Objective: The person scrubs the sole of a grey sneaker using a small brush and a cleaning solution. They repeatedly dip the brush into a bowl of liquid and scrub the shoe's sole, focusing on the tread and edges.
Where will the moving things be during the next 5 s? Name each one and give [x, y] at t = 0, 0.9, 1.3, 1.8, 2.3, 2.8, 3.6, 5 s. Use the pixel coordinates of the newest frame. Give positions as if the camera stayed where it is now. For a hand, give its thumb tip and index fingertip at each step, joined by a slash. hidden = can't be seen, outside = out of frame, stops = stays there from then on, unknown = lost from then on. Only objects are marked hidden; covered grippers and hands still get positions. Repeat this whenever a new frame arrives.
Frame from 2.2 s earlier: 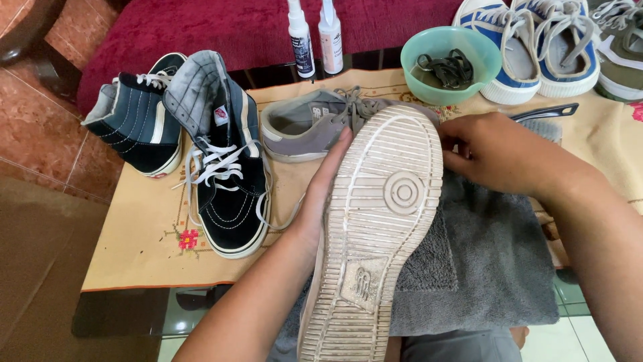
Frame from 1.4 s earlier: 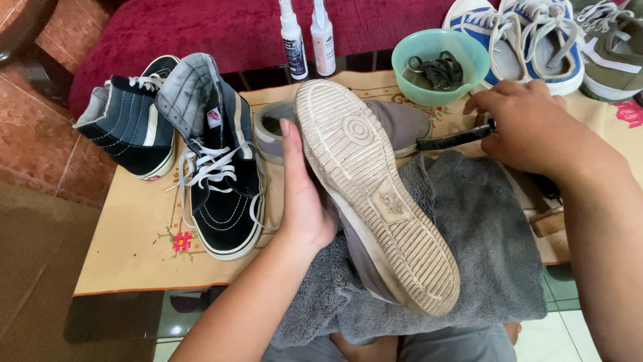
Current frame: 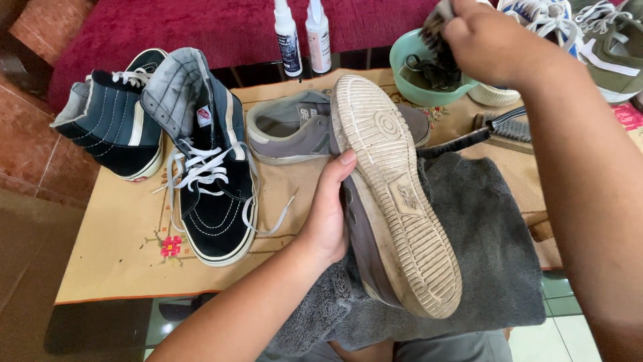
grey sneaker with cream sole: [392, 196] [391, 196] [394, 196] [393, 199] [391, 209] [393, 218] [389, 234] [393, 247]
wooden block brush with dark bristles: [442, 38] [423, 65] [468, 19] [450, 85] [427, 211] [416, 216] [423, 232] [417, 194]
left hand: [348, 155]/[377, 145] [351, 153]/[373, 143] [352, 153]/[373, 145] [350, 157]/[371, 149] [366, 154]/[365, 134] [366, 154]/[369, 142] [368, 152]/[400, 177] [386, 151]/[414, 160]
right hand: [451, 24]/[441, 14] [426, 76]/[434, 67] [470, 8]/[492, 11] [460, 108]/[463, 40] [442, 235]/[429, 171] [416, 221]/[402, 191] [427, 272]/[386, 211] [407, 228]/[390, 196]

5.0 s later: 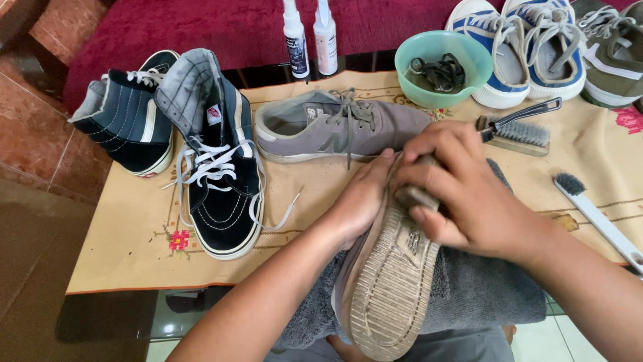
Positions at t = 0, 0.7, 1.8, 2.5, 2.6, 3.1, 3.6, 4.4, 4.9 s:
wooden block brush with dark bristles: [418, 189] [418, 178] [411, 196] [403, 266] [404, 221] [411, 201] [392, 279] [393, 285] [398, 260]
right hand: [408, 222]/[392, 192] [409, 205]/[395, 179] [406, 222]/[388, 194] [403, 280]/[381, 259] [405, 243]/[385, 215] [401, 233]/[387, 200] [392, 298]/[373, 263] [392, 309]/[370, 267] [396, 283]/[376, 243]

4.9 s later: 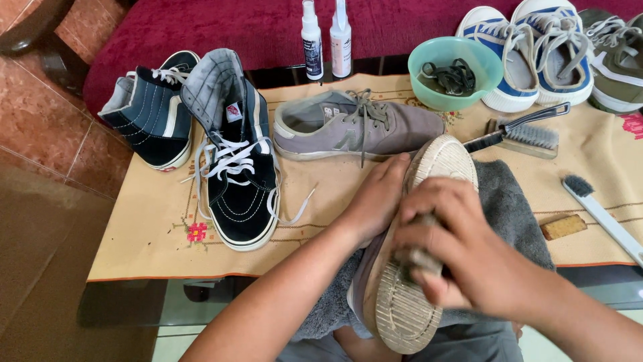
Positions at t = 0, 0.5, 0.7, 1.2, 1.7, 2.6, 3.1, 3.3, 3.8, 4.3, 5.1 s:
wooden block brush with dark bristles: [419, 249] [433, 212] [422, 255] [420, 263] [447, 221] [457, 223] [448, 270] [463, 230] [460, 244] [440, 289] [448, 274]
right hand: [418, 269]/[397, 234] [428, 234]/[416, 204] [421, 276]/[402, 242] [422, 286]/[399, 249] [442, 239]/[429, 209] [451, 243]/[441, 215] [445, 288]/[430, 257] [455, 248]/[452, 218] [451, 263]/[444, 231] [441, 306]/[424, 270] [445, 292]/[433, 259]

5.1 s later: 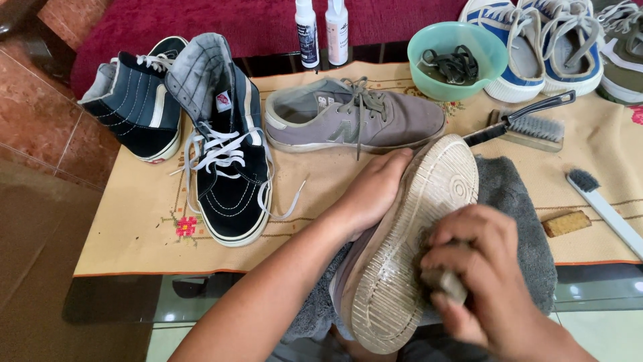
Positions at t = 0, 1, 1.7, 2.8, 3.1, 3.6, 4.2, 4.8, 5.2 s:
wooden block brush with dark bristles: [444, 274] [459, 250] [442, 297] [474, 239] [443, 313] [459, 269] [450, 279] [460, 247] [435, 295]
left hand: [407, 149]/[430, 161] [411, 152]/[427, 171] [411, 152]/[432, 168] [411, 152]/[437, 167] [411, 151]/[436, 169] [415, 154]/[439, 163] stops
right hand: [441, 293]/[429, 258] [451, 262]/[449, 233] [442, 315]/[431, 276] [460, 256]/[462, 227] [445, 340]/[424, 297] [453, 290]/[443, 256] [446, 301]/[436, 264] [449, 259]/[451, 227] [431, 307]/[421, 269]

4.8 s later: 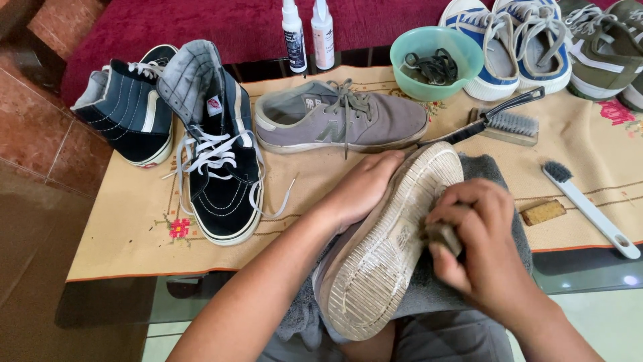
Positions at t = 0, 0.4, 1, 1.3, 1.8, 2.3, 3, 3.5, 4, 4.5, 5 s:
wooden block brush with dark bristles: [442, 234] [419, 279] [442, 216] [416, 258] [408, 256] [416, 222] [387, 284] [392, 274] [407, 240] [425, 208] [433, 194]
left hand: [400, 152]/[425, 162] [399, 151]/[422, 159] [401, 150]/[423, 166] [400, 152]/[419, 171] [401, 150]/[423, 167] [401, 151]/[421, 166] [401, 151]/[414, 174] stops
right hand: [432, 245]/[433, 215] [415, 290]/[406, 256] [429, 229]/[436, 203] [411, 268]/[410, 233] [404, 272]/[400, 235] [406, 232]/[409, 202] [383, 294]/[372, 262] [390, 288]/[377, 249] [400, 251]/[398, 216] [414, 222]/[411, 193] [416, 212]/[416, 185]

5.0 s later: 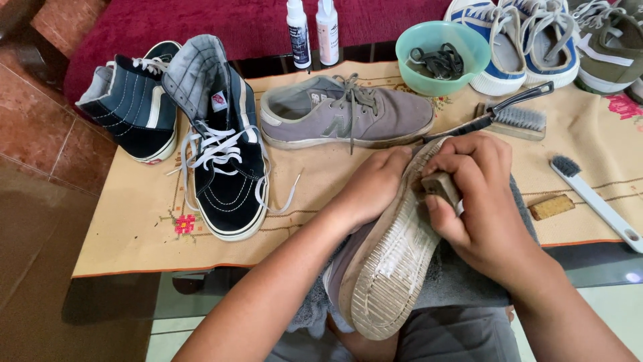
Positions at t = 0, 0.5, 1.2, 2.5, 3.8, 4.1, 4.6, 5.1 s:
wooden block brush with dark bristles: [441, 188] [423, 197] [416, 230] [432, 246] [447, 230] [432, 263] [445, 241] [439, 256]
right hand: [423, 206]/[423, 180] [408, 213]/[406, 187] [409, 241]/[401, 213] [424, 262]/[417, 230] [433, 245]/[436, 218] [426, 275]/[422, 243] [431, 259]/[434, 230] [428, 275]/[425, 246]

